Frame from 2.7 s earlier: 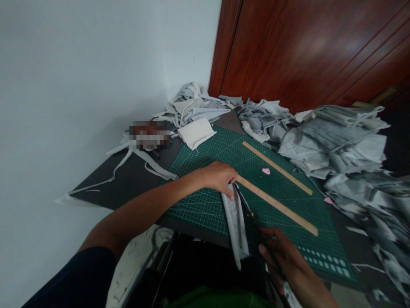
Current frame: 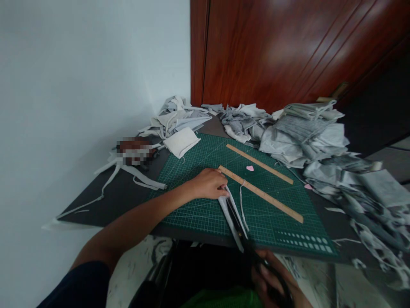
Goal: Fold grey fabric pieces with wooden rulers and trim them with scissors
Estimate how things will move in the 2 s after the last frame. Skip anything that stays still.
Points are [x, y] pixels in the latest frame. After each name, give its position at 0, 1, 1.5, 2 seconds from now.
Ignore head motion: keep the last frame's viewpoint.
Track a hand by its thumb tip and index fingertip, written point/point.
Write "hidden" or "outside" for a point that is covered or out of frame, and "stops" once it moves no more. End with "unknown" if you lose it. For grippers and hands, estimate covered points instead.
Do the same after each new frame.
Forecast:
black tailor scissors: [242, 237] [254, 228] [256, 229] [254, 242]
folded grey fabric piece: [231, 216] [241, 206] stops
left hand: [227, 196]/[220, 191] [240, 248]/[240, 220] [225, 254]/[225, 227] [226, 261]/[227, 221]
right hand: [262, 263]/[252, 259] [269, 248]/[262, 246] [269, 250]/[263, 247] [271, 266]/[264, 261]

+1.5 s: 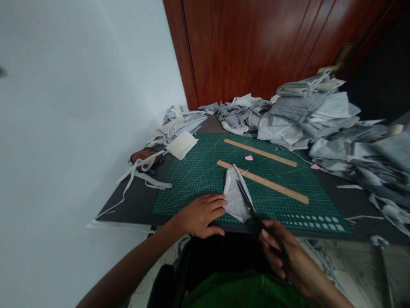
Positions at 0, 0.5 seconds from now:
black tailor scissors: [252, 212] [251, 224]
right hand: [261, 228]/[262, 229] [263, 243]/[263, 241]

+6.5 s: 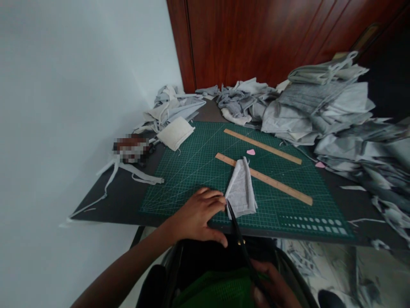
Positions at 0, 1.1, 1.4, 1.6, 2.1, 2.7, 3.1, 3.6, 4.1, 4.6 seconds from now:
black tailor scissors: hidden hidden hidden [242, 231] [234, 223] [231, 225] stops
folded grey fabric piece: [241, 190] [231, 183] [229, 184] [228, 184] stops
left hand: [232, 251]/[226, 214] [213, 234]/[221, 199] [215, 235]/[221, 199] [216, 234]/[220, 199] [215, 231]/[217, 199] [214, 231]/[216, 200] [215, 231]/[216, 200] [214, 229]/[217, 200] stops

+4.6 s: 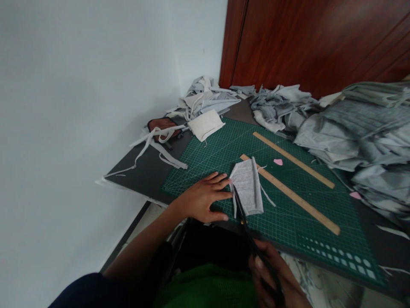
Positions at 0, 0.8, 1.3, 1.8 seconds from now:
black tailor scissors: [244, 225] [249, 230] [258, 207] [274, 233]
folded grey fabric piece: [247, 187] [248, 187] [251, 186] [270, 205]
left hand: [227, 221]/[234, 197] [227, 224]/[234, 197] [238, 233]/[238, 195] [269, 238]/[268, 208]
right hand: [256, 256]/[249, 244] [270, 265]/[257, 255] [278, 226]/[269, 229] [295, 266]/[278, 255]

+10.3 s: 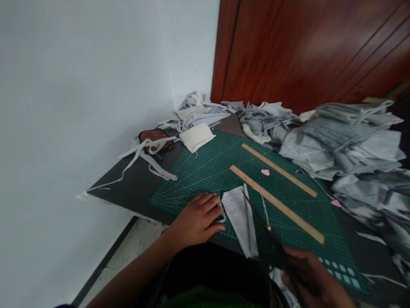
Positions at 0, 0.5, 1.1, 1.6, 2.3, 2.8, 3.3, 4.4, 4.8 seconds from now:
black tailor scissors: [272, 232] [285, 202] [293, 204] [293, 204] [285, 202] [287, 194] [292, 168] [300, 167] [300, 167]
folded grey fabric piece: [240, 217] [240, 217] [240, 217] [240, 217] [236, 191] [233, 191] [236, 190] [243, 185] [241, 184]
wide wooden ruler: [275, 202] [275, 202] [275, 202] [275, 202] [275, 202] [275, 202] [275, 202] [281, 189] [269, 192]
thin grey fabric strip: [265, 210] [265, 210] [262, 209] [278, 231] hidden hidden hidden hidden hidden
short grey fabric offcut: [222, 214] [220, 220] [247, 226] [267, 228] hidden hidden hidden hidden hidden
left hand: [224, 229]/[222, 216] [220, 220]/[217, 223] [246, 224]/[242, 228] [277, 226]/[265, 218] [260, 198]/[255, 191] [257, 197]/[256, 184] [256, 203]/[247, 199] [254, 199]/[256, 185] [256, 201]/[256, 186]
right hand: [285, 265]/[281, 246] [306, 226]/[289, 212] [265, 222]/[257, 206] [268, 229]/[262, 221] [307, 214]/[308, 203] [289, 196]/[289, 202] [292, 169]/[290, 170] [263, 182]/[266, 184] [252, 186]/[246, 181]

